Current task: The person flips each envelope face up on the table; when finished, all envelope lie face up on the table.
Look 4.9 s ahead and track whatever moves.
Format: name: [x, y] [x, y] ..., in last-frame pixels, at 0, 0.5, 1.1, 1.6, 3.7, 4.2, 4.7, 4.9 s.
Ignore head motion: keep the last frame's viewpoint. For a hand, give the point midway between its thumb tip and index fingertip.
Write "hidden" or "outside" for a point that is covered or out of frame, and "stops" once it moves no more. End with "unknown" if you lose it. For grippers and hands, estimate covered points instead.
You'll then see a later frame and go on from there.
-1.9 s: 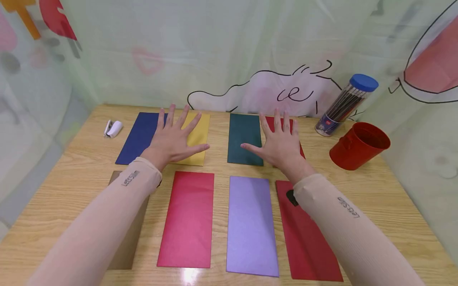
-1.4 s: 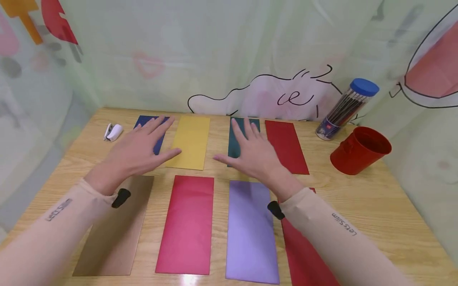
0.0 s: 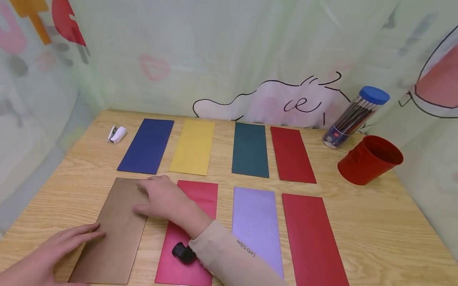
left hand: [110, 258] [113, 258] [110, 267] [112, 263] unknown
right hand: [146, 195] [156, 201] [155, 201] [156, 199] [156, 190] stops

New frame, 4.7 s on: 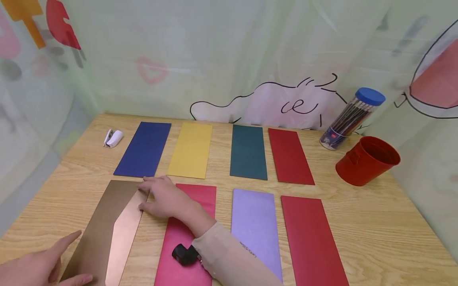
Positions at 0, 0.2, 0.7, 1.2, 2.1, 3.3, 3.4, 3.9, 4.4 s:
pinkish-red envelope: [188, 234] [188, 234] [188, 234] [188, 234] [188, 234] [194, 227] [197, 226] [193, 219] [190, 223]
left hand: [98, 251] [121, 233] [182, 215] [203, 240] [207, 259] [213, 273] [212, 273] [200, 252] [190, 234]
right hand: [149, 196] [150, 194] [193, 190] [217, 197] [219, 200] [218, 179] [217, 174] [212, 181] [213, 193]

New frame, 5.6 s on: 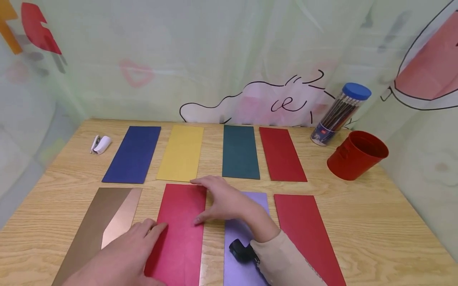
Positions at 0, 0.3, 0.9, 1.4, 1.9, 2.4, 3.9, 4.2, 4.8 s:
lavender envelope: [248, 240] [248, 240] [248, 240] [248, 240] [248, 240] [248, 239] [258, 231] [254, 232] [247, 236]
left hand: [182, 253] [198, 248] [246, 261] [248, 264] [248, 266] [243, 272] [267, 272] [255, 270] [247, 267]
right hand: [203, 201] [221, 203] [263, 204] [265, 203] [263, 207] [262, 207] [260, 185] [258, 192] [250, 202]

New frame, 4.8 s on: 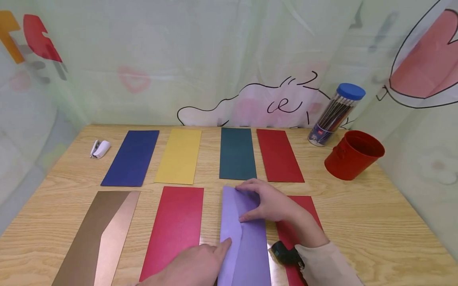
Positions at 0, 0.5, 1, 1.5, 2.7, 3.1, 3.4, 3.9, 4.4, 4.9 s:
red envelope: [303, 242] [303, 242] [303, 242] [303, 242] [304, 238] [305, 229] [309, 220] [298, 231] [298, 235] [298, 237]
left hand: [243, 267] [240, 267] [261, 266] [305, 272] unknown
right hand: [247, 203] [245, 206] [266, 198] [302, 204] [308, 199] [313, 180] [313, 187] [300, 194] [297, 201] [296, 202]

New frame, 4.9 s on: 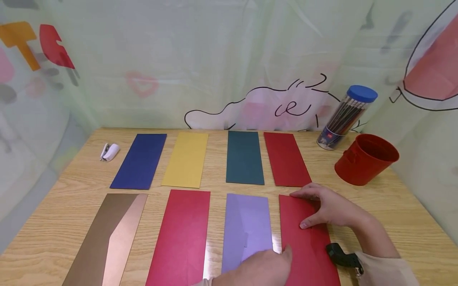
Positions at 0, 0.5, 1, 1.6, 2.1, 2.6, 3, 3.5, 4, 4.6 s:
navy blue envelope: [140, 161] [140, 161] [140, 161] [140, 161] [140, 161] [140, 161] [140, 161] [140, 161] [142, 160] [142, 145]
left hand: [303, 271] [230, 226] [146, 171] [136, 175] [138, 177] [138, 178] [138, 178] [141, 179] [142, 185] [144, 170]
right hand: [304, 208] [298, 203] [230, 170] [172, 149] [165, 151] [165, 151] [165, 151] [166, 151] [166, 150] [163, 128]

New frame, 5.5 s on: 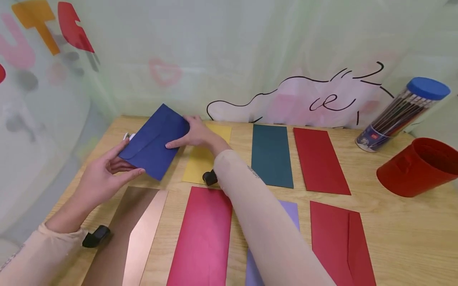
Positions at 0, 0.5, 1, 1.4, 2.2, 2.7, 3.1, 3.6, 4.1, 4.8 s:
navy blue envelope: [156, 141] [159, 152] [160, 156] stops
yellow envelope: [205, 154] [205, 154] [205, 154] [205, 154] [205, 154] [212, 155] [214, 155] [214, 153] [215, 145] [216, 151]
left hand: [148, 156] [156, 171] [157, 176] [161, 173] [208, 175] [220, 180] [223, 180] [221, 182] [222, 167] [220, 160]
right hand: [186, 130] [184, 137] [184, 140] [185, 140] [229, 137] [237, 142] [238, 141] [238, 137] [238, 129] [235, 119]

